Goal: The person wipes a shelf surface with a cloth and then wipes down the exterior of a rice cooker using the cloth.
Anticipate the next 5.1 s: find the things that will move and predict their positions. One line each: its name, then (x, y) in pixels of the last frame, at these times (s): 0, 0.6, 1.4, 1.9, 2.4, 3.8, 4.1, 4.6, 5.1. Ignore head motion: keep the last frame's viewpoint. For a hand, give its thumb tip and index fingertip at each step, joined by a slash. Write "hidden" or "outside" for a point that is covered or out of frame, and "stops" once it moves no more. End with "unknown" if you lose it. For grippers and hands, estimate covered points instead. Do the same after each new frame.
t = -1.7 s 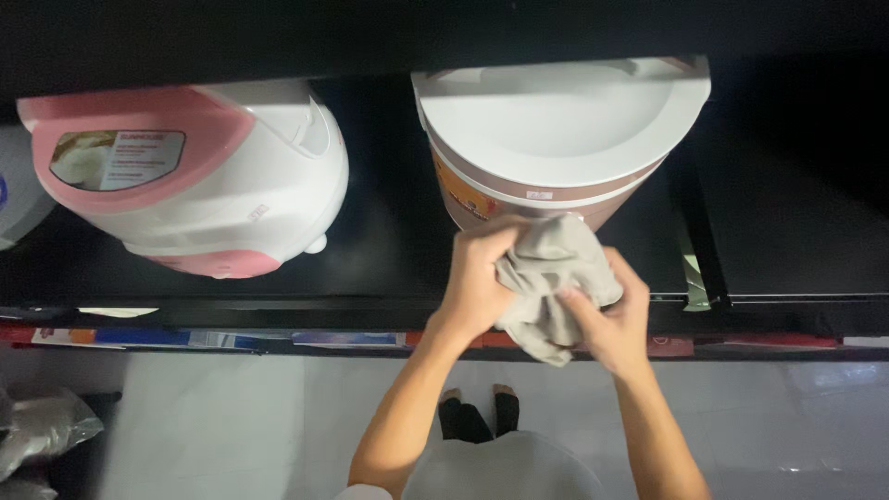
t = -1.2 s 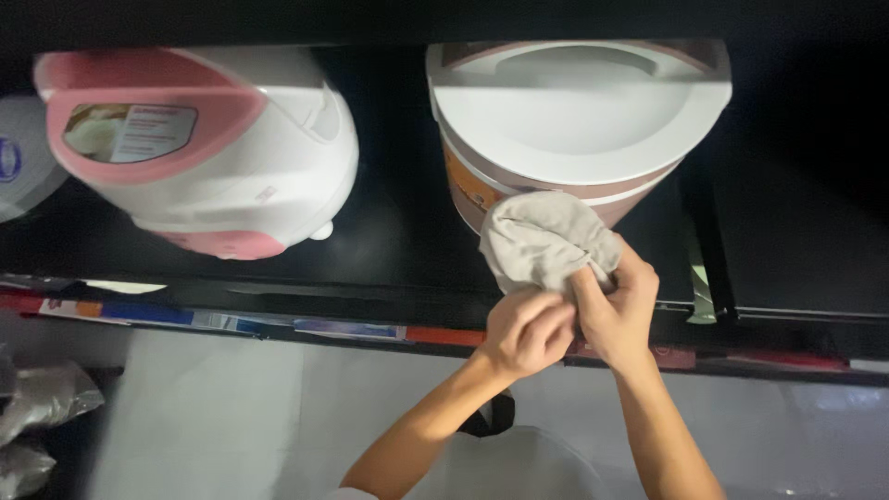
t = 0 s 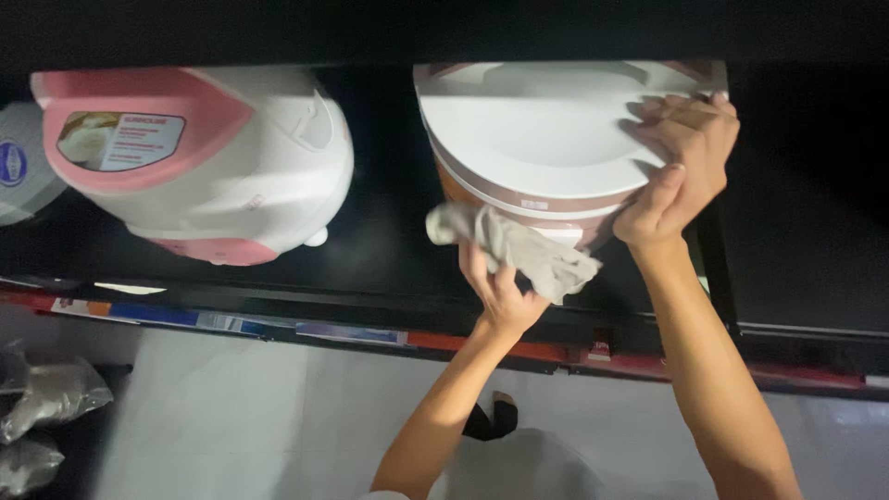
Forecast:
grey cloth: (517, 247) (516, 250) (524, 250) (533, 224) (487, 212) (520, 245) (486, 196) (510, 245) (500, 208)
left hand: (567, 269)/(512, 241) (521, 267)/(495, 249) (526, 256)/(475, 228) (551, 234)/(511, 198) (458, 190)/(423, 150) (541, 247)/(500, 217) (467, 183)/(422, 142) (524, 250)/(476, 218) (492, 206)/(444, 165)

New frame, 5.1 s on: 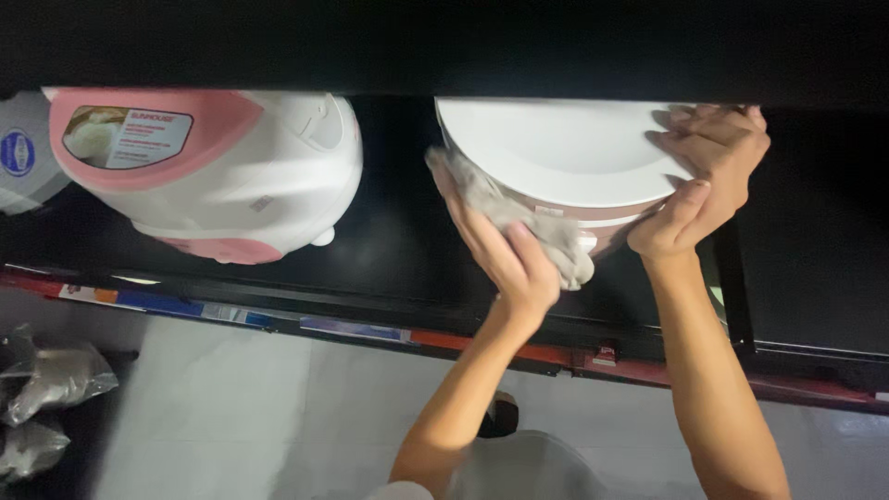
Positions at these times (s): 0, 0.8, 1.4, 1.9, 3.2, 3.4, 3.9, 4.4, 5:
grey cloth: (514, 219) (535, 246) (508, 213) (517, 244) (512, 232) (531, 230) (544, 249) (546, 251) (500, 233)
left hand: (506, 217)/(459, 176) (557, 260)/(509, 222) (489, 205)/(443, 169) (503, 230)/(457, 207) (531, 240)/(468, 196) (551, 241)/(482, 208) (589, 274)/(548, 236) (622, 279)/(616, 231) (512, 235)/(460, 221)

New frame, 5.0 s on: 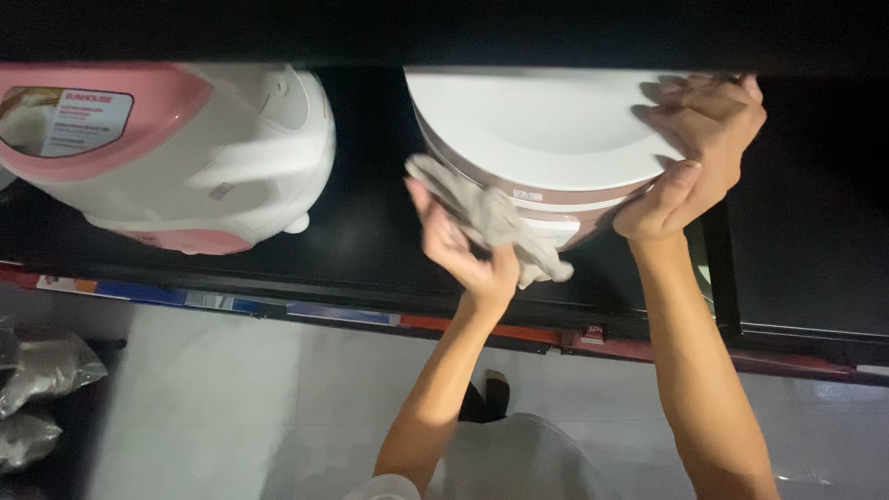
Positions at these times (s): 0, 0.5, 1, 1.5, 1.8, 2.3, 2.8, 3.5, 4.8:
grey cloth: (489, 218) (523, 250) (534, 233) (477, 194) (520, 229) (486, 203) (541, 214) (508, 221) (481, 181)
white and brown rice cooker: (563, 149) (561, 150) (563, 139) (566, 123) (568, 125) (570, 123) (580, 118) (577, 121) (574, 124)
left hand: (502, 220)/(445, 206) (545, 261)/(486, 230) (567, 251)/(596, 239) (491, 199)/(442, 153) (536, 241)/(496, 210) (500, 212)/(454, 171) (597, 240)/(605, 209) (537, 231)/(524, 207) (504, 195)/(454, 144)
right hand: (685, 167)/(643, 114) (676, 163)/(645, 119) (689, 167)/(652, 115) (680, 161)/(651, 112) (688, 164)/(649, 110) (682, 162)/(649, 108) (696, 154)/(658, 105) (703, 156)/(656, 105) (688, 157)/(644, 122)

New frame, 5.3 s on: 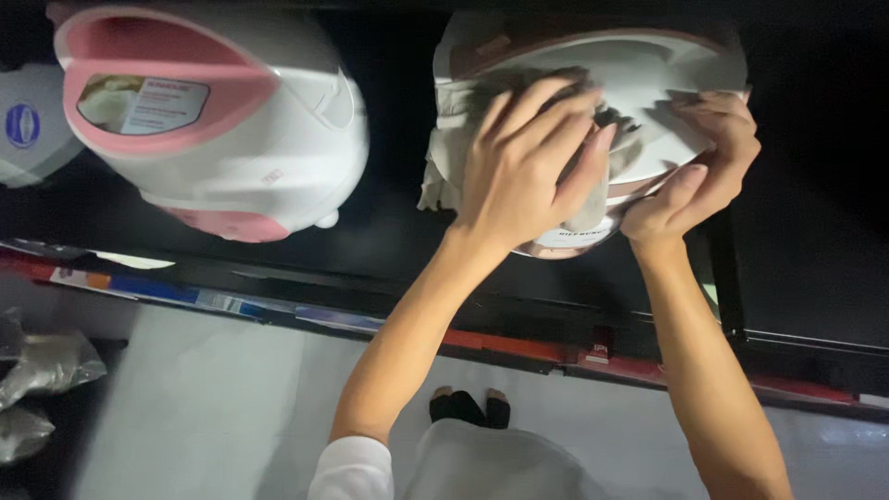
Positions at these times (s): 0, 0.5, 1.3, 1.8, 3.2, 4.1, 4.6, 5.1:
grey cloth: (517, 150) (566, 155) (498, 158) (512, 243) (517, 227) (522, 248) (510, 207) (501, 198)
white and brown rice cooker: (589, 128) (580, 131) (583, 136) (577, 138) (574, 153) stops
left hand: (604, 136)/(595, 117) (647, 170)/(649, 135) (529, 159)/(540, 125) (542, 267)/(511, 228) (548, 251)/(513, 210) (557, 272)/(510, 226) (533, 231)/(511, 182) (514, 201)/(484, 166)
right hand: (685, 170)/(693, 119) (661, 154)/(682, 119) (677, 160)/(670, 132) (675, 166)/(671, 135) (681, 166)/(662, 125) (683, 166)/(669, 126) stops

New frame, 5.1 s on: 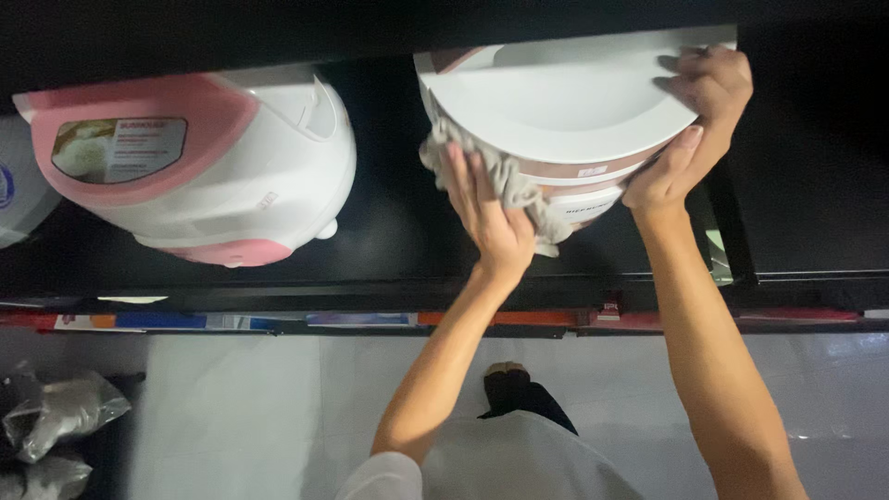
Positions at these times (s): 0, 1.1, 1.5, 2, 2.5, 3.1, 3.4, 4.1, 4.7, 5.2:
grey cloth: (495, 185) (517, 211) (504, 196) (514, 215) (514, 217) (495, 163) (499, 194) (485, 173) (497, 190) (516, 220)
white and brown rice cooker: (567, 129) (567, 139) (565, 141) (569, 139) (567, 144) (572, 127) (570, 117) (581, 155) (574, 152) (563, 157)
left hand: (508, 185)/(473, 154) (545, 222)/(516, 189) (528, 200)/(481, 171) (544, 225)/(511, 188) (545, 228)/(517, 198) (529, 197)/(515, 143) (516, 201)/(471, 170) (527, 202)/(501, 153) (549, 213)/(524, 178) (562, 235)/(550, 215)
right hand: (685, 132)/(664, 88) (690, 138)/(672, 93) (683, 139)/(659, 92) (685, 135)/(676, 96) (684, 136)/(674, 94) (694, 134)/(672, 84) (675, 119)/(642, 90) (740, 119)/(685, 110) (652, 154)/(639, 133) (630, 173)/(611, 137)

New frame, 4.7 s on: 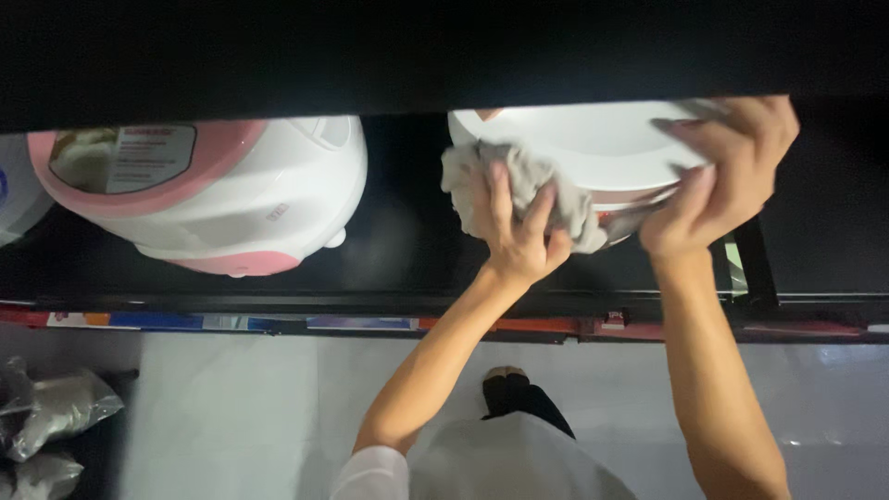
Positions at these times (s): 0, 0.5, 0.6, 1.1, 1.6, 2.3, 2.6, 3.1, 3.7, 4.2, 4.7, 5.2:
grey cloth: (517, 194) (530, 224) (529, 224) (521, 164) (531, 226) (539, 234) (539, 182) (539, 224) (526, 203) (546, 154) (528, 228) (520, 199)
left hand: (568, 219)/(548, 183) (576, 240)/(566, 220) (574, 242)/(562, 224) (558, 195)/(534, 135) (573, 247)/(555, 217) (577, 258)/(555, 228) (588, 211)/(572, 169) (585, 244)/(574, 214) (575, 231)/(556, 198) (598, 197)/(580, 151) (569, 253)/(525, 213) (572, 228)/(542, 194)
right hand: (689, 164)/(670, 141) (666, 183)/(642, 144) (666, 176)/(644, 142) (720, 167)/(688, 140) (707, 155)/(675, 137) (715, 156)/(681, 139) (722, 147)/(684, 130) (720, 153)/(681, 133) (717, 150)/(684, 135) (726, 146)/(692, 125) (718, 146)/(686, 141) (713, 151)/(681, 140)

